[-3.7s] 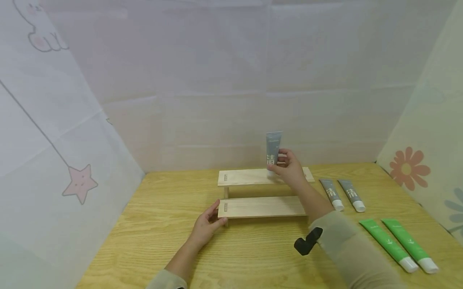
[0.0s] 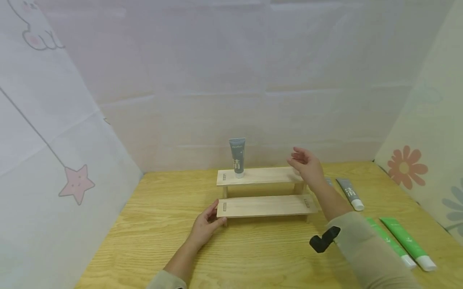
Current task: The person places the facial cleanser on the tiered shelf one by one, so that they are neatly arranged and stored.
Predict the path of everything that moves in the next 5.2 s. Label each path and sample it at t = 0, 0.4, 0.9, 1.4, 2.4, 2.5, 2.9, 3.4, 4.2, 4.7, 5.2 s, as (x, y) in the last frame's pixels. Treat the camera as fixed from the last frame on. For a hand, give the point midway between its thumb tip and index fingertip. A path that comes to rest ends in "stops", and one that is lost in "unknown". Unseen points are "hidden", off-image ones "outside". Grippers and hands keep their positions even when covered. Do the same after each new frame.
gray facial cleanser tube: (350, 193) (350, 193) (350, 193) (350, 193) (350, 193) (350, 193) (350, 194) (350, 194) (349, 194) (348, 185) (347, 176)
right hand: (285, 153) (305, 150) (327, 157) (343, 168) (352, 186) (352, 187) (349, 190) stops

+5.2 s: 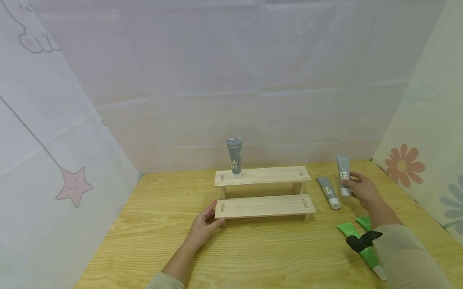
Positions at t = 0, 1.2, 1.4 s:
gray facial cleanser tube: (344, 175) (317, 153) (310, 152)
right hand: (341, 174) (313, 152) (306, 151)

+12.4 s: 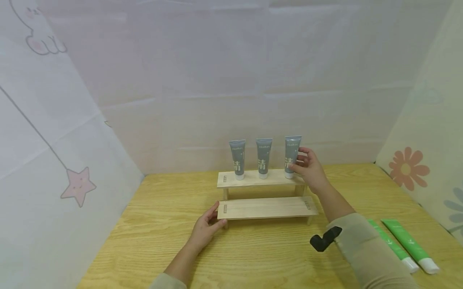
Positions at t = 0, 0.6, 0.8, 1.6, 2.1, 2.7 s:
right hand: (288, 156) (287, 158) (287, 158) (306, 160) (324, 166) (350, 180)

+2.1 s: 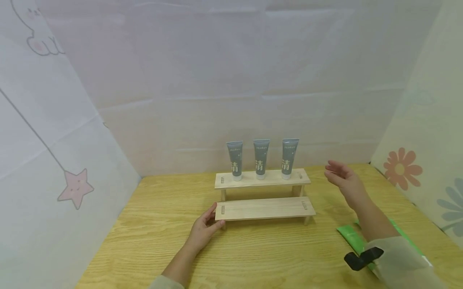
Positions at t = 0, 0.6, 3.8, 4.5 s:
green facial cleanser tube: (407, 240) hidden (401, 231) (367, 201)
right hand: (320, 167) (346, 180) (394, 216) (360, 190)

